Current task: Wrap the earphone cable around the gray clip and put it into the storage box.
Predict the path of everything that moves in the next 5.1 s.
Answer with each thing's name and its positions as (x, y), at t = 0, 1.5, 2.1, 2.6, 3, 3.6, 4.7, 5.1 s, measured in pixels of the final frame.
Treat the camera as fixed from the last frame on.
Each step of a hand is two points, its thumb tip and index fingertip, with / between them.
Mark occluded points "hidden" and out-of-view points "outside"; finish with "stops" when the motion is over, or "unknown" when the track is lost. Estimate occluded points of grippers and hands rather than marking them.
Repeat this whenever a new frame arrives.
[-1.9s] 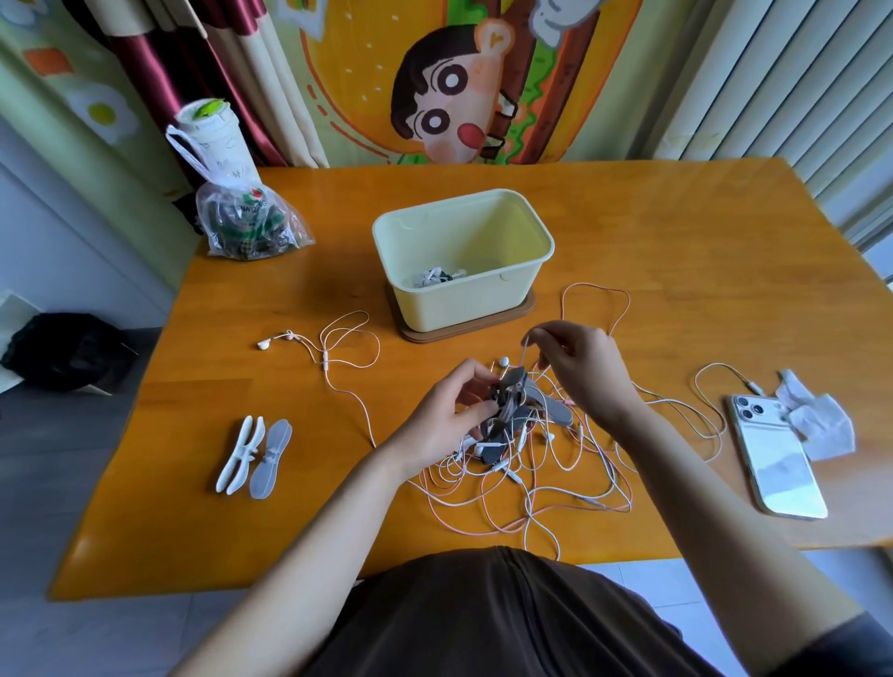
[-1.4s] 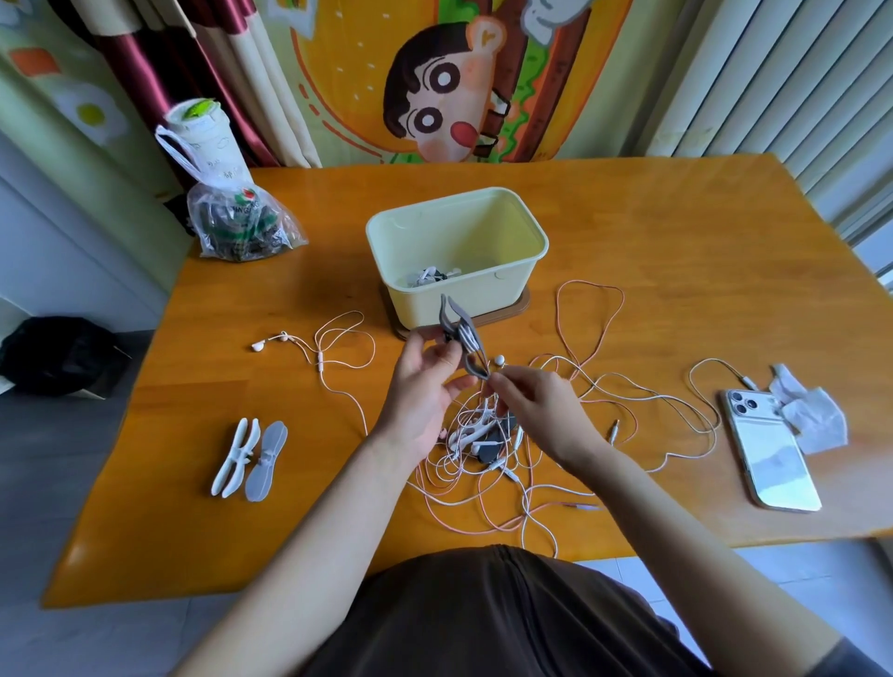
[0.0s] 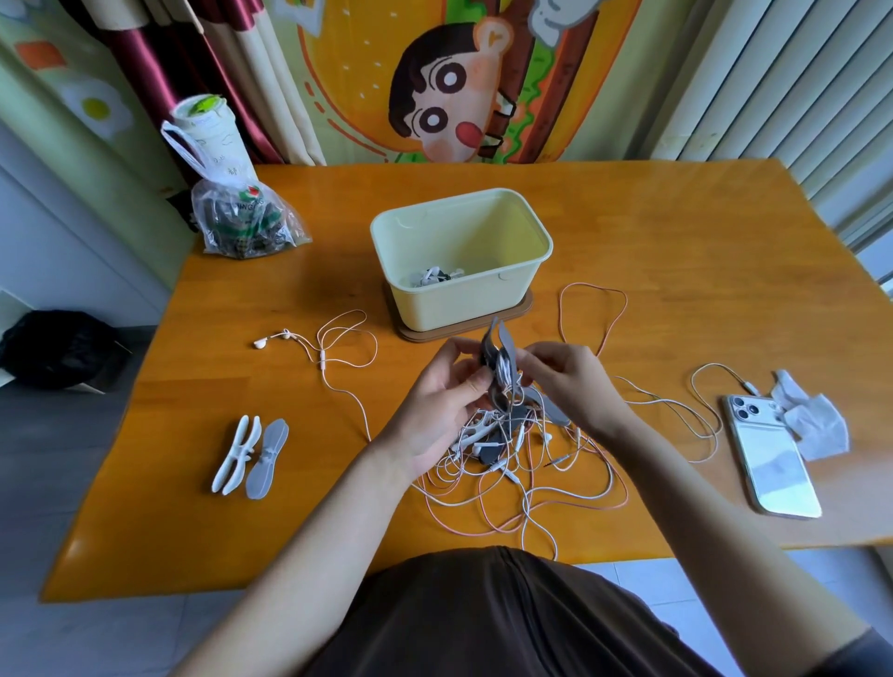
dark gray cable clip: (500, 363) (501, 398) (491, 368) (461, 346) (471, 360) (495, 393) (486, 343) (493, 339)
white earphone cable: (505, 370) (509, 384) (498, 374) (469, 352) (478, 375) (504, 385) (493, 347) (499, 349)
left hand: (493, 371)/(495, 352) (489, 404)/(493, 391) (485, 378)/(486, 362) (457, 354)/(456, 341) (459, 362)/(459, 349) (482, 394)/(491, 379) (482, 350)/(483, 335) (481, 342)/(477, 334)
right hand: (512, 348)/(511, 377) (518, 348)/(518, 353) (510, 358)/(509, 370) (489, 390)/(476, 402) (493, 388)/(480, 397) (518, 356)/(522, 354) (501, 369)/(486, 368) (499, 382)/(483, 377)

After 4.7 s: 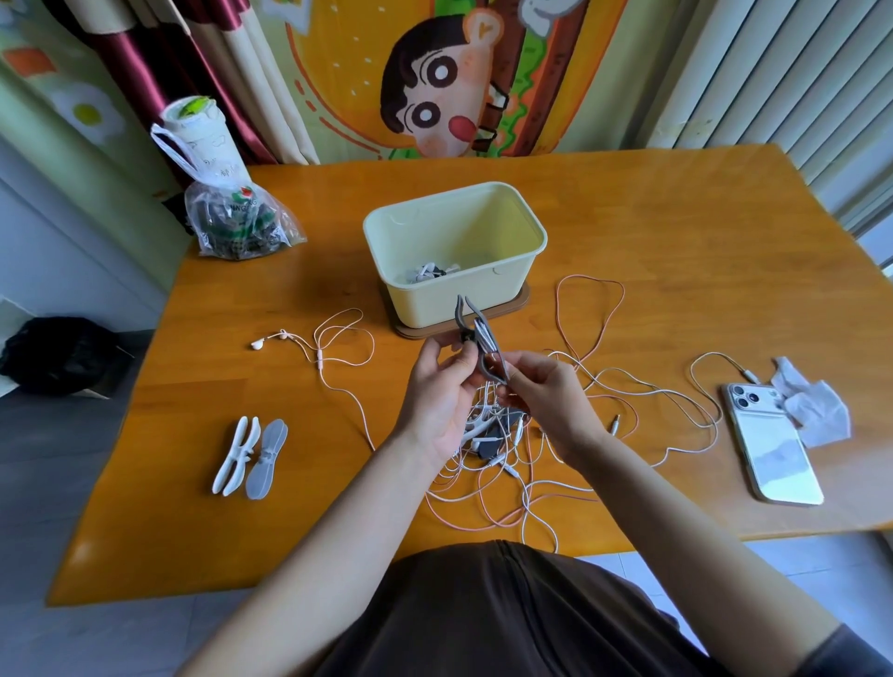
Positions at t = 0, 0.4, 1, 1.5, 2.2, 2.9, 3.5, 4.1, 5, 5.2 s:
dark gray cable clip: (480, 338) (486, 334) (501, 328) (508, 335) (464, 307) (502, 365) (516, 411) (507, 388) (489, 350) (496, 353)
white earphone cable: (487, 342) (493, 344) (504, 344) (505, 342) (473, 312) (530, 337) (512, 373) (524, 363) (501, 343) (507, 350)
left hand: (476, 345)/(476, 330) (474, 337)/(470, 329) (487, 342)/(487, 326) (493, 337)/(494, 326) (465, 320)/(480, 306) (480, 364)/(497, 352) (492, 404)/(511, 391) (529, 392)/(497, 350) (481, 352)/(486, 330) (491, 352)/(499, 334)
right hand: (496, 363)/(480, 363) (494, 377)/(477, 373) (497, 370)/(492, 359) (503, 361)/(499, 358) (492, 353)/(495, 347) (576, 310)/(559, 311) (530, 335)/(531, 346) (557, 324)/(554, 334) (526, 315)/(524, 307) (509, 334)/(511, 323)

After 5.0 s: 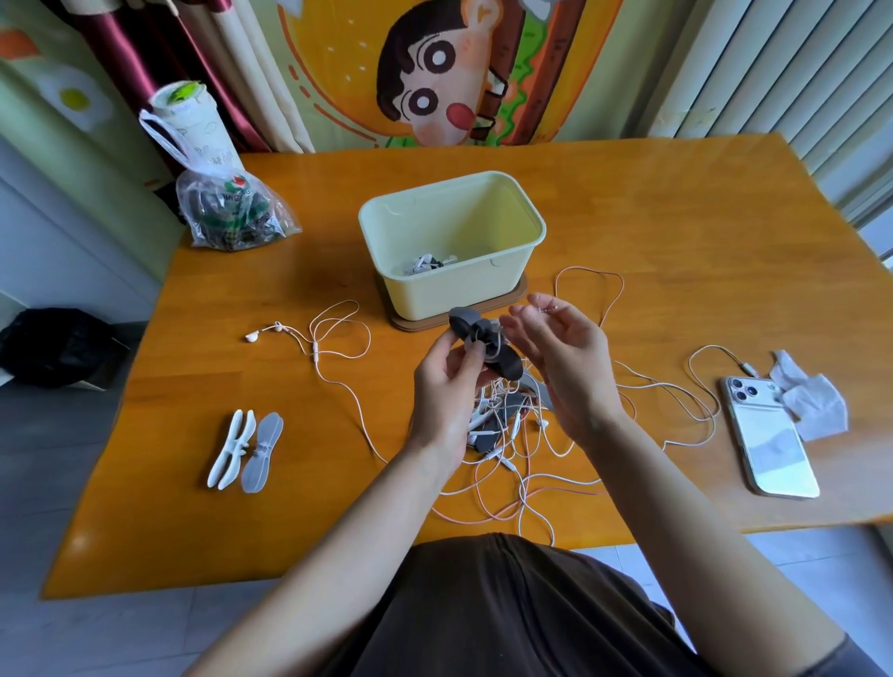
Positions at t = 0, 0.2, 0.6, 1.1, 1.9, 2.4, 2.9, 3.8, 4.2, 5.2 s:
dark gray cable clip: (486, 343) (493, 347) (497, 348) (486, 351) (481, 339) (458, 337) (450, 235) (457, 253) stops
white earphone cable: (498, 336) (504, 344) (499, 344) (496, 341) (487, 329) (467, 327) (449, 238) (455, 253) stops
left hand: (478, 346)/(483, 323) (488, 346)/(496, 327) (503, 358)/(510, 328) (489, 348)/(496, 335) (477, 341)/(486, 317) (451, 330)/(456, 322) (415, 256)/(412, 240) (410, 280)/(403, 281) (405, 278)/(402, 276) (444, 414)/(445, 412)
right hand: (523, 309)/(522, 300) (506, 327)/(509, 316) (506, 328)/(508, 321) (495, 337)/(495, 329) (496, 321)/(500, 319) (457, 354)/(475, 330) (461, 257)/(469, 243) (465, 268)/(475, 261) (462, 224)/(456, 229) (504, 389)/(488, 378)

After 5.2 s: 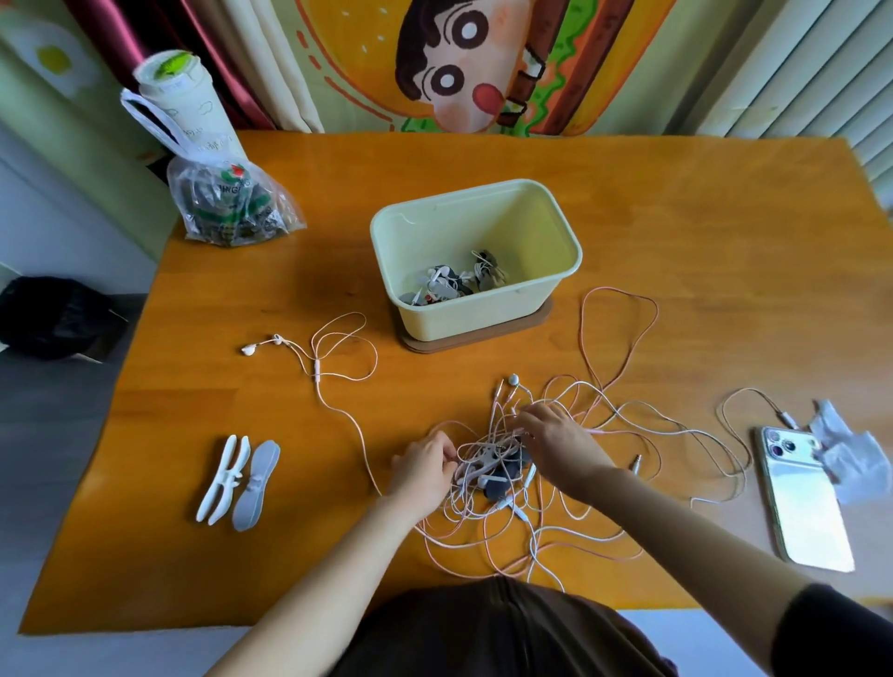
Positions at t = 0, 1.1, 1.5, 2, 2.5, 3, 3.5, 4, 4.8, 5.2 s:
tangle of white and pink earphones: (502, 468) (527, 476) (518, 461) (520, 452) (529, 450) (516, 415) (518, 427) (530, 413) (522, 439) (537, 441)
left hand: (454, 452)/(454, 448) (529, 446)/(533, 418) (493, 374)/(494, 383) (476, 350)/(491, 336) (511, 375)/(533, 390) (471, 297)/(494, 299) (513, 368)/(509, 356) (431, 361)/(450, 365) (469, 300)/(492, 312) (456, 310)/(480, 327)
right hand: (521, 432)/(504, 415) (513, 329)/(507, 348) (534, 337)/(543, 313) (537, 355)/(521, 367) (622, 174)/(595, 202) (514, 337)/(497, 347) (512, 371)/(508, 365) (601, 338)/(588, 342) (522, 369)/(508, 383) (666, 171)/(630, 185)

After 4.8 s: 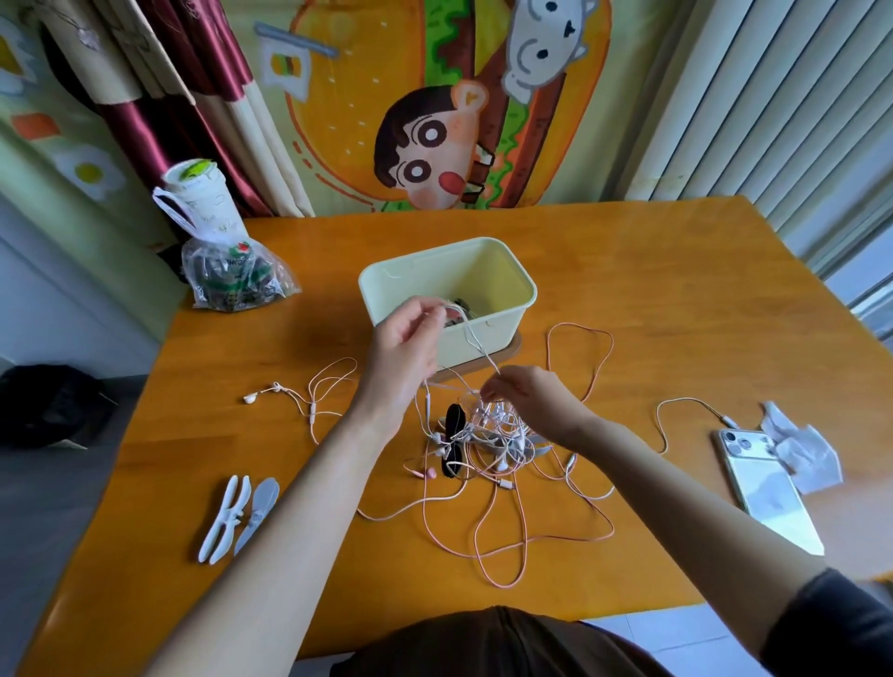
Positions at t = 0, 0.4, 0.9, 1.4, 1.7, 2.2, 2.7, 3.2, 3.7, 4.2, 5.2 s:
tangle of white and pink earphones: (500, 440) (509, 431) (507, 433) (506, 426) (513, 425) (512, 418) (514, 417) (521, 421) stops
left hand: (439, 312)/(457, 316) (432, 326)/(452, 337) (482, 356)/(499, 354) (373, 340)/(398, 346) (470, 330)/(452, 273) (446, 306)/(473, 315) (467, 389)/(471, 367) (531, 328)/(540, 319) (428, 309)/(451, 325) (503, 356)/(503, 322) (494, 387)/(497, 411)
right hand: (493, 378)/(483, 394) (563, 205)/(543, 217) (482, 345)/(485, 365) (584, 330)/(583, 353) (537, 227)/(532, 245) (514, 324)/(512, 345) (626, 291)/(628, 306) (540, 310)/(542, 318) (622, 323)/(615, 343) (671, 319)/(680, 304) (619, 316)/(615, 329)

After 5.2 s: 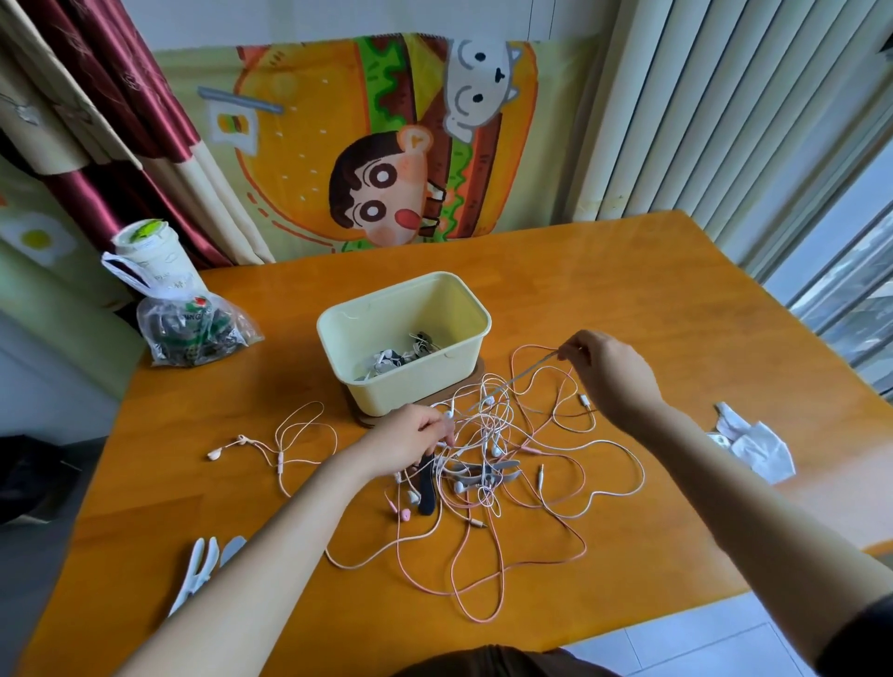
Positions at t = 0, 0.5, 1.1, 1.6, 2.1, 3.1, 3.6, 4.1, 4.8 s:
light gray cable clip: (232, 551) (232, 551) (232, 551) (232, 551) (275, 553) (316, 509) (317, 507) (330, 501) (320, 504)
white earphones with inline remote: (280, 461) (280, 461) (296, 501) (311, 517) (291, 497) (326, 467) (326, 457) (327, 460) (328, 471)
left hand: (452, 421)/(456, 445) (432, 436)/(442, 457) (414, 481)/(418, 483) (279, 552)/(265, 509) (325, 551)/(303, 517) (395, 490)/(403, 480) (371, 457)/(392, 460) (374, 458)/(395, 459) (366, 450)/(370, 431)
right hand: (563, 341)/(562, 352) (568, 407)/(567, 395) (434, 477)/(431, 483) (414, 489)/(417, 499) (403, 494)/(406, 504) (385, 474)/(391, 473) (401, 459)/(396, 461) (402, 455)/(399, 461) (395, 457)/(395, 436)

